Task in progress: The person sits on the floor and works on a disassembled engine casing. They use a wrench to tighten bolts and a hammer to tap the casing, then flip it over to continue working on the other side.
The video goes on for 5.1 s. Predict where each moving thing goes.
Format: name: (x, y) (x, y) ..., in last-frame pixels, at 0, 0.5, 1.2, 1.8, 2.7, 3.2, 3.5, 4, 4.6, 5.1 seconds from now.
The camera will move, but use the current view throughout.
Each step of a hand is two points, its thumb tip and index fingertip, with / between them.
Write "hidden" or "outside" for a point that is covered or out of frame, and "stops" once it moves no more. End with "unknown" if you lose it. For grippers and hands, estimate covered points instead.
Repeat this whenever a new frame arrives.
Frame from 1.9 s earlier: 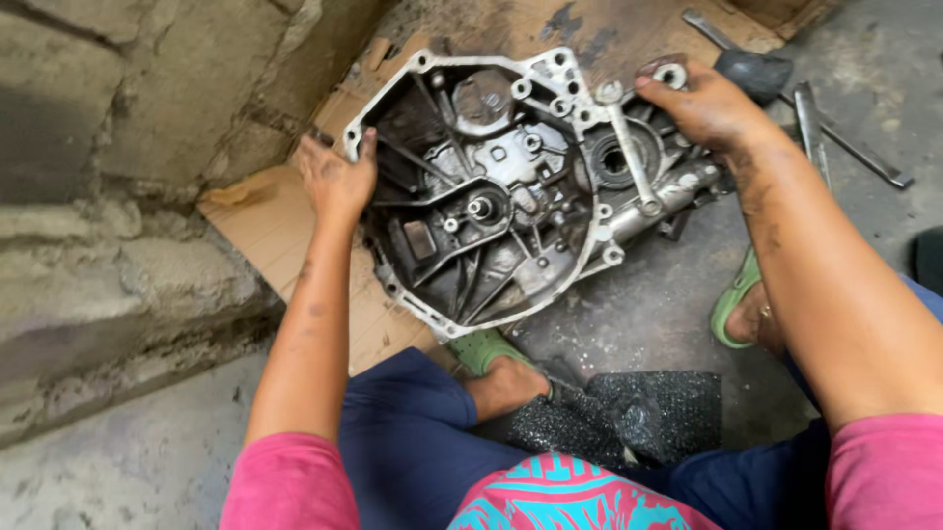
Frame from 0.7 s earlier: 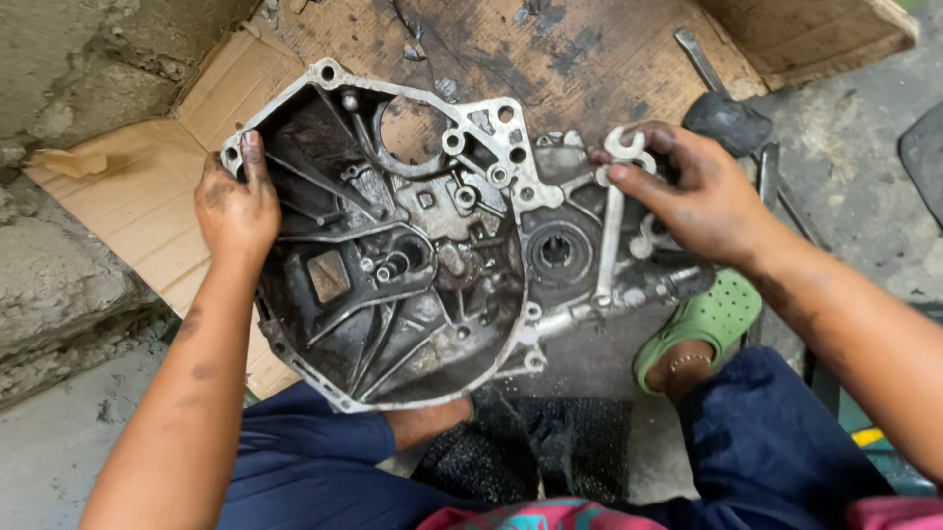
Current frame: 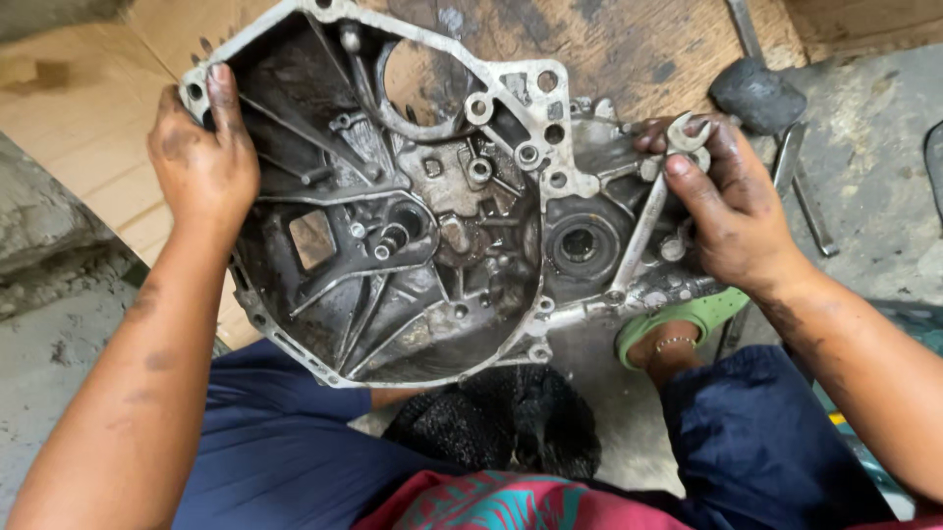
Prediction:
metal engine casing: (430, 213) (431, 200) (432, 210) (429, 216) (424, 152) (445, 181) (388, 121) (448, 179) (427, 167) (433, 173)
silver combination wrench: (648, 213) outside outside outside hidden hidden hidden hidden hidden hidden
left hand: (219, 72)/(190, 91) (218, 64)/(194, 91) (222, 85)/(198, 111) (219, 84)/(198, 121) (215, 14)/(183, 64) (202, 47)/(173, 106) (173, 74)/(163, 121) (182, 102)/(190, 141) (171, 96)/(187, 138) (171, 101)/(182, 139)
right hand: (673, 164)/(662, 143) outside outside/(754, 15) outside/(704, 23) unknown

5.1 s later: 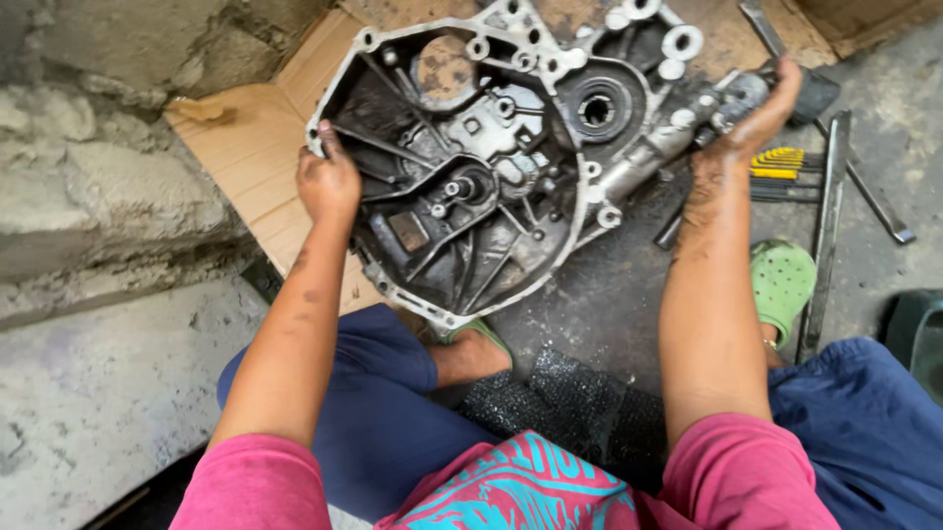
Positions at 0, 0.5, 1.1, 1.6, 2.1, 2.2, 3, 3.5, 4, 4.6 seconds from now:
metal engine casing: (501, 155) (505, 154) (497, 127) (517, 152) (481, 147) (472, 146) (462, 148) (461, 160) (482, 148) (533, 137)
silver combination wrench: hidden hidden hidden hidden hidden outside (894, 272) (827, 265) (798, 258) (798, 258)
left hand: (324, 111)/(322, 146) (331, 109)/(325, 146) (316, 79)/(316, 122) (340, 95)/(336, 130) (336, 91)/(330, 124) (331, 94)/(325, 125) (321, 107)/(317, 133) (323, 116)/(319, 133) (353, 116)/(343, 155) (407, 121)/(352, 105)
right hand: (823, 32)/(780, 26) (827, 38)/(783, 9) outside (821, 41)/(795, 54) unknown

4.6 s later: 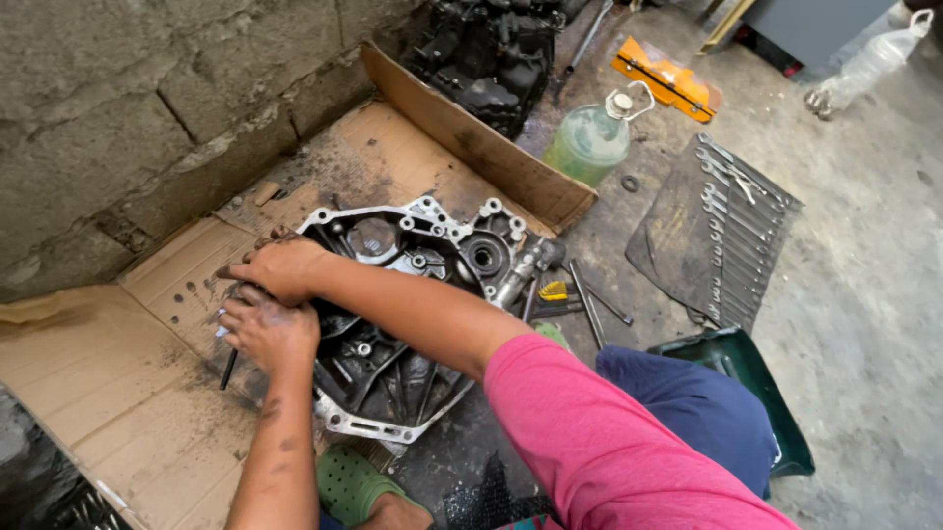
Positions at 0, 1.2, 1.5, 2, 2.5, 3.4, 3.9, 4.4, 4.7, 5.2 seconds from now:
metal engine casing: (405, 302) (390, 310) (350, 307) (326, 319) (324, 328) (328, 317) (329, 321) (338, 326) (338, 321) (348, 324)
long flat steel pry bar: (588, 306) (588, 306) (588, 306) (588, 306) (610, 335) (650, 363) (657, 368) (651, 364) (645, 331) (641, 364)
black hex key: (228, 368) (613, 182) (681, 397) (598, 375) stops
left hand: (296, 301)/(240, 293) (261, 287)/(207, 291) (233, 284)/(181, 300) (207, 293)/(175, 312) (193, 323)/(171, 359) (197, 316)/(152, 332) (196, 317)/(149, 332) (197, 327)/(168, 339) (200, 327)/(166, 338) (208, 320)/(162, 333)
right hand: (255, 295)/(225, 276) (609, 178)/(608, 179) (664, 382)/(658, 387) (601, 396)/(615, 411) (591, 368)/(607, 363) (594, 372)/(598, 378) (600, 375)/(604, 382) (603, 370)/(608, 379) (609, 340)/(616, 345) (600, 374)/(608, 385)

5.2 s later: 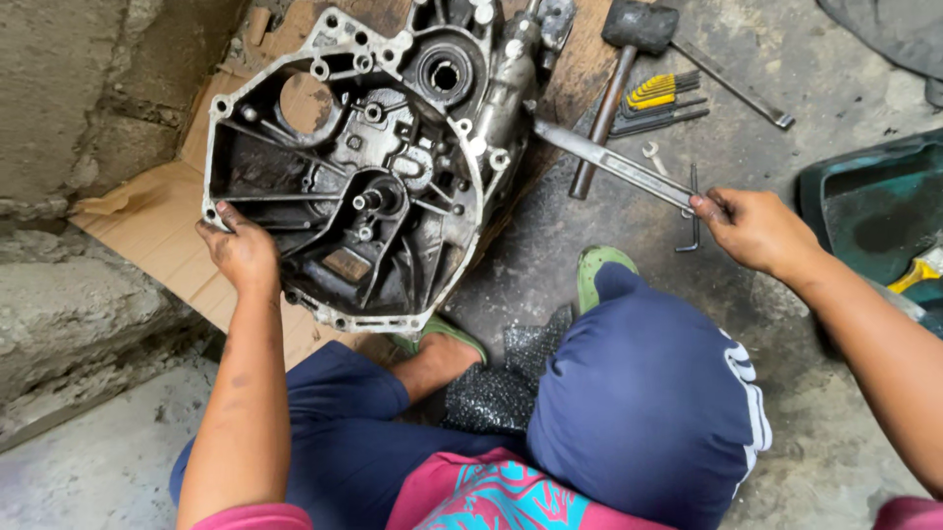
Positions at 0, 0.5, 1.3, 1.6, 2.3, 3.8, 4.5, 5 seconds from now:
metal engine casing: (371, 169) (370, 173) (371, 175) (361, 186) (374, 179) (374, 169) (386, 168) (376, 169)
long flat steel pry bar: (722, 215) (659, 242) (723, 191) (696, 216) (670, 210) (715, 208) (711, 200) (704, 211)
left hand: (216, 198)/(191, 213) (217, 200)/(212, 209) (219, 205)/(214, 217) (217, 205)/(205, 213) (215, 212)/(200, 217) (219, 201)/(202, 212) (231, 206)/(218, 213) (225, 204)/(214, 215)
right hand: (693, 203)/(709, 215) (644, 231)/(649, 243) (700, 199)/(716, 196) (674, 221)/(689, 228) (650, 215)/(662, 213) (685, 201)/(701, 208) (704, 199)/(720, 205) (687, 197)/(699, 201)

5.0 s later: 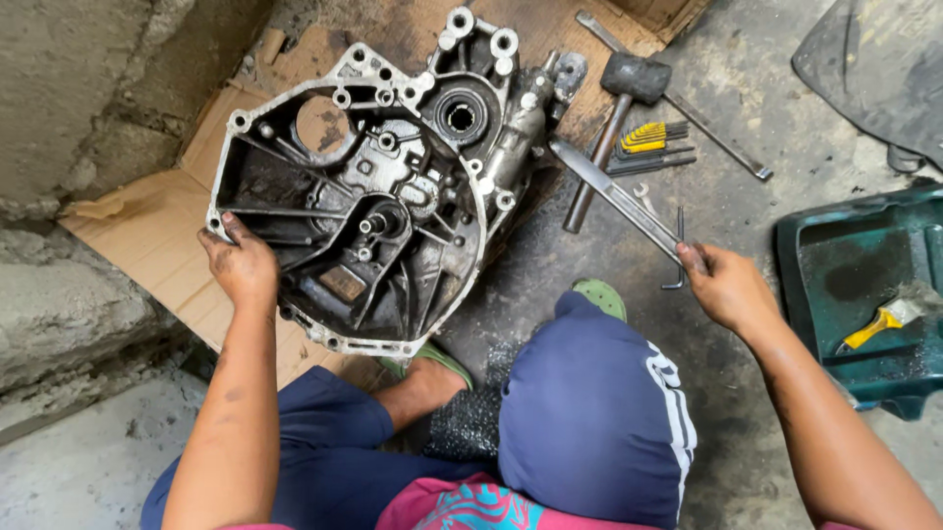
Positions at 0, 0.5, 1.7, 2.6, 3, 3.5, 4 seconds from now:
long flat steel pry bar: (695, 265) (670, 258) (703, 275) (636, 261) (631, 262) (619, 255) (670, 165)
left hand: (228, 217)/(215, 226) (229, 213)/(216, 220) (226, 218)/(213, 227) (219, 225)/(200, 234) (217, 220)/(204, 230) (218, 215)/(196, 225) (292, 233)/(240, 203)
right hand: (677, 244)/(688, 248) (661, 240)/(675, 256) (669, 258)/(685, 270) (632, 261)/(643, 272) (627, 257)/(634, 263) (616, 245)/(626, 256) (659, 173)/(680, 169)

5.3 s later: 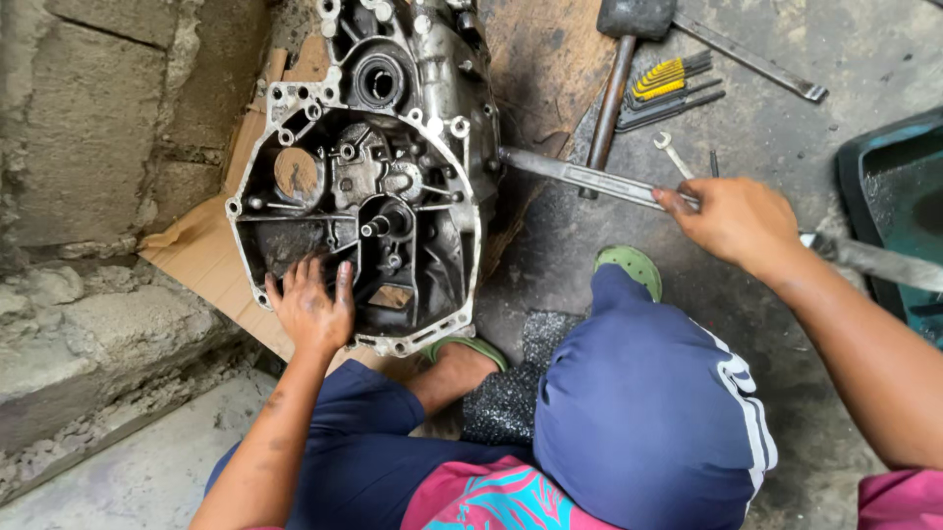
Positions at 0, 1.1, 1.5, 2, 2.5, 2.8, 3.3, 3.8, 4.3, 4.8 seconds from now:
metal engine casing: (376, 184) (375, 201) (390, 211) (370, 178) (373, 192) (371, 181) (371, 183) (371, 183) (370, 184) (378, 189)
long flat steel pry bar: (722, 213) (643, 220) (637, 214) (670, 180) (712, 238) (711, 230) (695, 209) (734, 247) (681, 178) (682, 119)
left hand: (348, 266)/(318, 257) (346, 271)/(317, 267) (374, 301)/(343, 293) (357, 256)/(314, 257) (365, 270)/(323, 271) (360, 263)/(318, 265) (368, 268)/(318, 258) (362, 269)/(318, 265) (372, 270)/(318, 268) (378, 274)/(330, 269)
right hand: (652, 200)/(678, 202) (634, 214)/(654, 224) (620, 211)/(641, 221) (633, 175)/(655, 176) (652, 228)/(679, 232) (649, 223)/(675, 223) (652, 208)/(677, 204) (664, 236)/(692, 235) (626, 154)/(651, 157) (619, 103)/(655, 113)

